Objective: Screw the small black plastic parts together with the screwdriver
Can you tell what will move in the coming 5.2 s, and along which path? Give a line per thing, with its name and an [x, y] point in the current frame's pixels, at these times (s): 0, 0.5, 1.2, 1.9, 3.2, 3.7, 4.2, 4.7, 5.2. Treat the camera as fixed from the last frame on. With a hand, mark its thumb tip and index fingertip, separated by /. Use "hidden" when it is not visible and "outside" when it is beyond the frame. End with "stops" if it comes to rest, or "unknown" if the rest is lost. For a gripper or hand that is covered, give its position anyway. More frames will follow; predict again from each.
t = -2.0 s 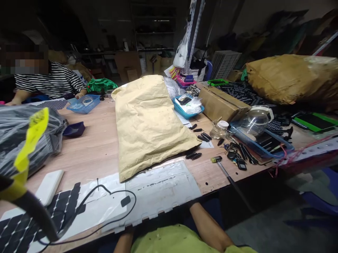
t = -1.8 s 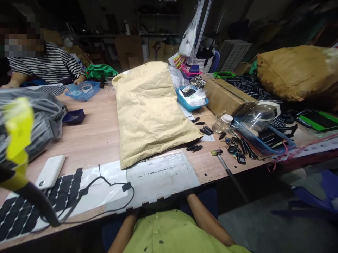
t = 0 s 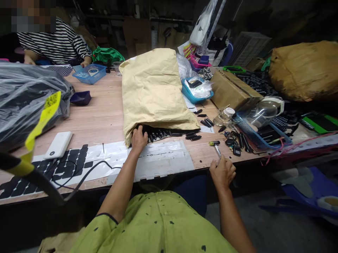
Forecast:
small mallet with yellow and black head: [219, 153] [219, 153] [208, 162] [171, 162] [181, 147] [180, 148] stops
small black plastic part: hidden [147, 137] [154, 156] [156, 155] [158, 155] [161, 182] hidden hidden hidden
small black plastic part: hidden hidden hidden hidden hidden hidden hidden [147, 133] [145, 144]
left hand: [145, 132]/[143, 127] [149, 139]/[147, 139] [151, 159]/[153, 155] [156, 158]/[158, 154] [157, 156]/[158, 153] [162, 183]/[162, 189] [164, 179]/[163, 186] [147, 135]/[145, 129] [146, 146]/[144, 146]
right hand: [214, 160]/[220, 155] [216, 159]/[219, 154] [206, 169]/[208, 167] [175, 170]/[170, 161] [187, 154]/[181, 147] [184, 155]/[179, 147] stops

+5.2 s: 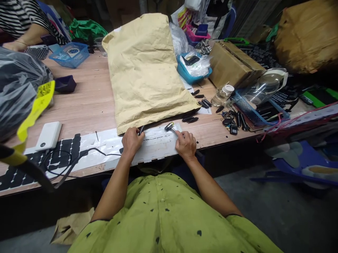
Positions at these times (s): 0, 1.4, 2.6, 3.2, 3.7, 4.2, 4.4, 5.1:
small mallet with yellow and black head: [175, 132] [163, 142] [175, 131] stops
small black plastic part: [140, 131] [151, 139] hidden hidden hidden hidden hidden hidden
left hand: [142, 133]/[140, 133] [151, 142]/[152, 139] unknown
right hand: [179, 139]/[175, 131] [166, 146]/[159, 139] [178, 136]/[174, 129] stops

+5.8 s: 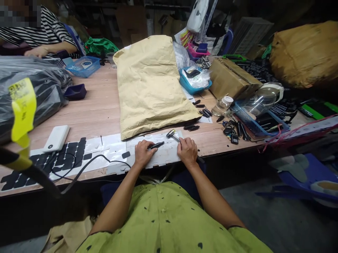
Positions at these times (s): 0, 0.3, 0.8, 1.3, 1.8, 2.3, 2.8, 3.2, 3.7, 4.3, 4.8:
small mallet with yellow and black head: [176, 138] [177, 139] [167, 147] [167, 148] [179, 140] stops
small black plastic part: [156, 145] [158, 145] [155, 146] [155, 146] [158, 145] [156, 146] [154, 177] hidden hidden hidden hidden
small black plastic part: hidden hidden hidden hidden hidden hidden hidden hidden hidden [148, 132] [156, 145]
left hand: [154, 148]/[154, 145] [155, 148]/[155, 145] [156, 148]/[156, 146] [155, 148]/[156, 146] [155, 149]/[155, 145] [152, 148]/[154, 145] [154, 178]/[155, 179] [162, 180]/[163, 180] [149, 130]/[150, 126] [150, 135]/[149, 134] [153, 148]/[154, 145]
right hand: [180, 143]/[178, 138] [180, 144]/[178, 142] [171, 152]/[164, 145] [173, 151]/[165, 145] [184, 144]/[178, 139] [181, 143]/[177, 139] [180, 144]/[176, 139] [179, 144]/[175, 139] [179, 145]/[175, 140] [179, 145]/[175, 140] [180, 144]/[178, 140]

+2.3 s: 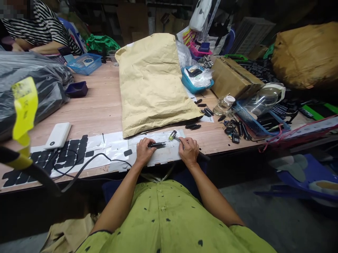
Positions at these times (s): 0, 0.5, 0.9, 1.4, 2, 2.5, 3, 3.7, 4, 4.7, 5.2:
small mallet with yellow and black head: [178, 139] [177, 140] [176, 140] [176, 140] [176, 141] [178, 140] [167, 148] [169, 148] [180, 139] stops
small black plastic part: [157, 145] [155, 176] hidden hidden hidden hidden hidden hidden hidden hidden hidden
small black plastic part: hidden hidden hidden hidden [149, 130] [157, 144] [155, 145] [157, 145] [159, 145] [167, 179] hidden
left hand: [153, 147]/[155, 144] [155, 177]/[156, 178] [162, 179]/[163, 179] [150, 129]/[151, 125] [151, 133]/[150, 133] [154, 147]/[155, 144] [156, 147]/[157, 145] [156, 147]/[157, 145] [156, 147]/[157, 145] [164, 179]/[164, 182] [165, 177]/[165, 179]
right hand: [182, 143]/[178, 138] [180, 143]/[177, 138] [180, 143]/[176, 138] [180, 144]/[176, 139] [180, 144]/[176, 139] [181, 143]/[179, 140] [171, 151]/[165, 146] [173, 150]/[166, 144] [183, 143]/[177, 138] stops

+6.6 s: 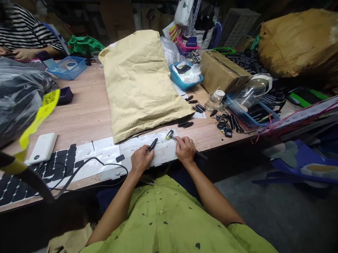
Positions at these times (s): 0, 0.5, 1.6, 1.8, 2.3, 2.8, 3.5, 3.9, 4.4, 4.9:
left hand: [151, 151]/[150, 148] [143, 147]/[153, 139] [153, 149]/[153, 147] [152, 148]/[153, 146] [151, 148]/[153, 146] [151, 151]/[152, 147] [148, 151]/[150, 148] [151, 150]/[151, 147] [153, 150]/[152, 147] [153, 149]/[153, 147]

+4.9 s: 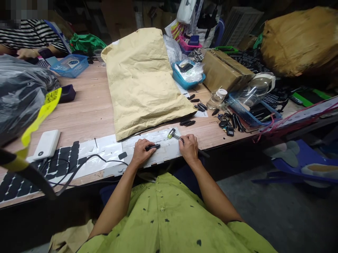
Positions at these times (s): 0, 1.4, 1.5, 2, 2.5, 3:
small mallet with yellow and black head: [178, 138] [164, 152] [167, 151] [179, 141] stops
right hand: [181, 140]/[179, 138] [166, 156]/[159, 148] [169, 153]/[163, 145] [182, 144]/[176, 138] [180, 143]/[175, 136] [180, 142]/[174, 136]

